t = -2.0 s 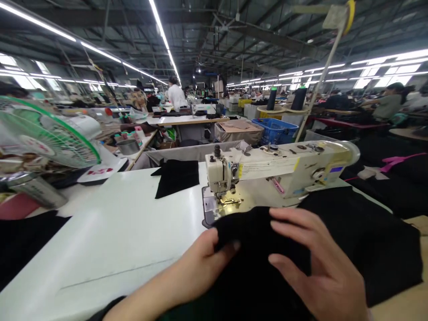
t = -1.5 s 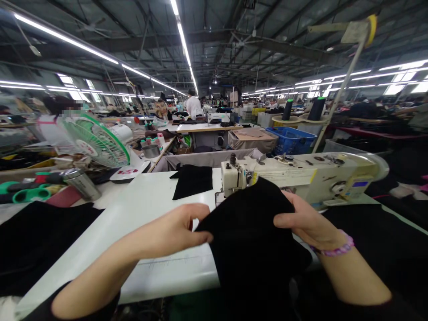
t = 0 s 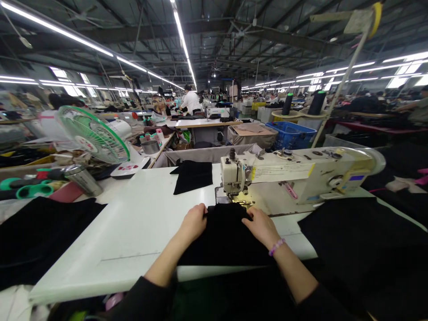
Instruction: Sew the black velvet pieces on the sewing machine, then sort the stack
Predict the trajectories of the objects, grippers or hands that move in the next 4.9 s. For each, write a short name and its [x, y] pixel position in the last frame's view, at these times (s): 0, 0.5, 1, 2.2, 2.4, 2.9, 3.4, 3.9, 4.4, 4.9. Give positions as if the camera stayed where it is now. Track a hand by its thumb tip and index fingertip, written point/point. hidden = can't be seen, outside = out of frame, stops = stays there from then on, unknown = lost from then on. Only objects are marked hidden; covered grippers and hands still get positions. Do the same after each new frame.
black velvet piece: [226, 239] [223, 252] [219, 248] [225, 235] [223, 235] [195, 242] [213, 240] [215, 234] [211, 227] [208, 207]
left hand: [203, 218]/[206, 217] [196, 218]/[202, 218] [185, 222]/[186, 223] [185, 222]/[173, 224] [184, 223]/[172, 226] [201, 194]/[201, 197] [224, 204]/[223, 202] [226, 201]/[225, 197] [235, 264]/[242, 265] [230, 232]/[236, 234]
right hand: [246, 220]/[247, 221] [256, 219]/[253, 217] unknown

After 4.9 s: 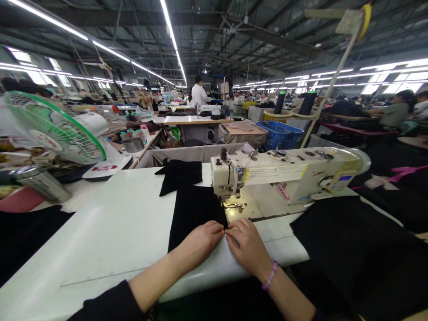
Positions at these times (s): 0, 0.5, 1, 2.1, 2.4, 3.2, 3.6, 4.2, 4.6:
black velvet piece: [196, 214] [193, 195] [194, 192] [175, 192] [175, 192] [173, 188] [168, 195] stops
black velvet piece: [358, 248] [358, 248] [369, 245] [339, 266] hidden hidden hidden [235, 308] [224, 210]
left hand: [221, 239]/[227, 240] [217, 211]/[220, 217] [201, 205]/[209, 197] outside/[310, 267] unknown
right hand: [229, 234]/[224, 236] [223, 219]/[221, 218] [305, 239]/[305, 226] [311, 318]/[305, 319] unknown

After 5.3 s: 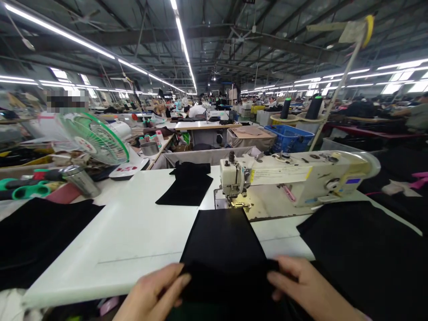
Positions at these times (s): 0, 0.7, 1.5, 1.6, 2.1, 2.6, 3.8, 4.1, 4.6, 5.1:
black velvet piece: [224, 259] [219, 243] [208, 250] [208, 250] [220, 242] [228, 238] [217, 236] [218, 234] [210, 211] [206, 193]
right hand: [265, 271]/[265, 281] [243, 217]/[246, 219] [262, 224]/[263, 220] [262, 224]/[264, 221] [258, 220]/[260, 219] [254, 220]/[258, 219] [247, 260]/[240, 262] [248, 262]/[239, 263] [240, 237]/[232, 236] [295, 233]/[291, 229]

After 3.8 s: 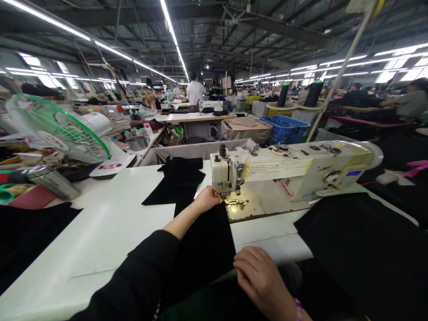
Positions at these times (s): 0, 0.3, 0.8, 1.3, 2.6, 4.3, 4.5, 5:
black velvet piece: [204, 250] [204, 248] [197, 218] [194, 196] [176, 192] stops
black velvet piece: [364, 245] [364, 245] [364, 245] [364, 245] [358, 280] [216, 266] [219, 258] [224, 258]
left hand: [219, 201]/[216, 200] [221, 214]/[220, 206] [222, 245]/[230, 243] [218, 213]/[225, 218] [288, 313]/[275, 224] [179, 287]/[179, 294] [195, 231]/[195, 237] [200, 234]/[206, 223]
right hand: [241, 268]/[233, 271] [243, 269]/[232, 270] [233, 240]/[224, 239] [293, 233]/[288, 229] [314, 245]/[316, 256] [253, 275]/[254, 286] [247, 235]/[248, 239] [252, 230]/[255, 227]

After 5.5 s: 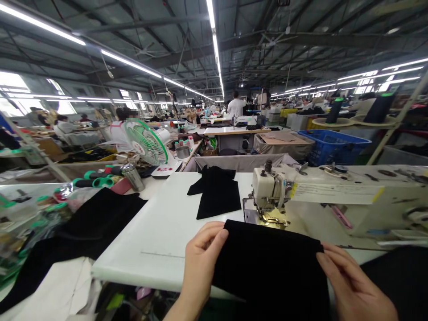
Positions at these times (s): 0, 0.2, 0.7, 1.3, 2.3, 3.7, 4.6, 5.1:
black velvet piece: [269, 269] [266, 272] [265, 274] [261, 273] [244, 255] [251, 252] [240, 211] [237, 200]
left hand: [228, 230]/[230, 233] [226, 230]/[226, 230] [226, 230]/[223, 229] [222, 229]/[215, 232] [235, 205]/[227, 206] [256, 215]/[256, 208] [257, 236]/[266, 238] [251, 219]/[261, 214]
right hand: [316, 258]/[316, 252] [314, 257]/[316, 250] [315, 254]/[318, 249] [307, 251]/[308, 247] [282, 295]/[282, 283] [289, 291]/[276, 286] [269, 236]/[263, 236] [308, 253]/[300, 243]

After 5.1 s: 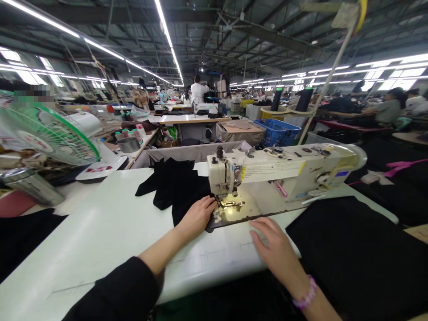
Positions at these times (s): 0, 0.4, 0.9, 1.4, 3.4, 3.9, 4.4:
black velvet piece: [189, 196] [181, 191] [175, 196] stops
black velvet piece: [354, 250] [367, 246] [369, 246] [374, 244] hidden hidden [204, 296]
left hand: [208, 211]/[218, 204] [192, 199]/[196, 193] [269, 251]/[282, 236] [308, 256]/[313, 230] [203, 193]/[194, 193] unknown
right hand: [256, 230]/[249, 223] [304, 241]/[302, 243] [310, 238]/[305, 239] [313, 238]/[312, 241] [269, 254]/[255, 230] [306, 282]/[278, 257] [251, 274]/[245, 278]

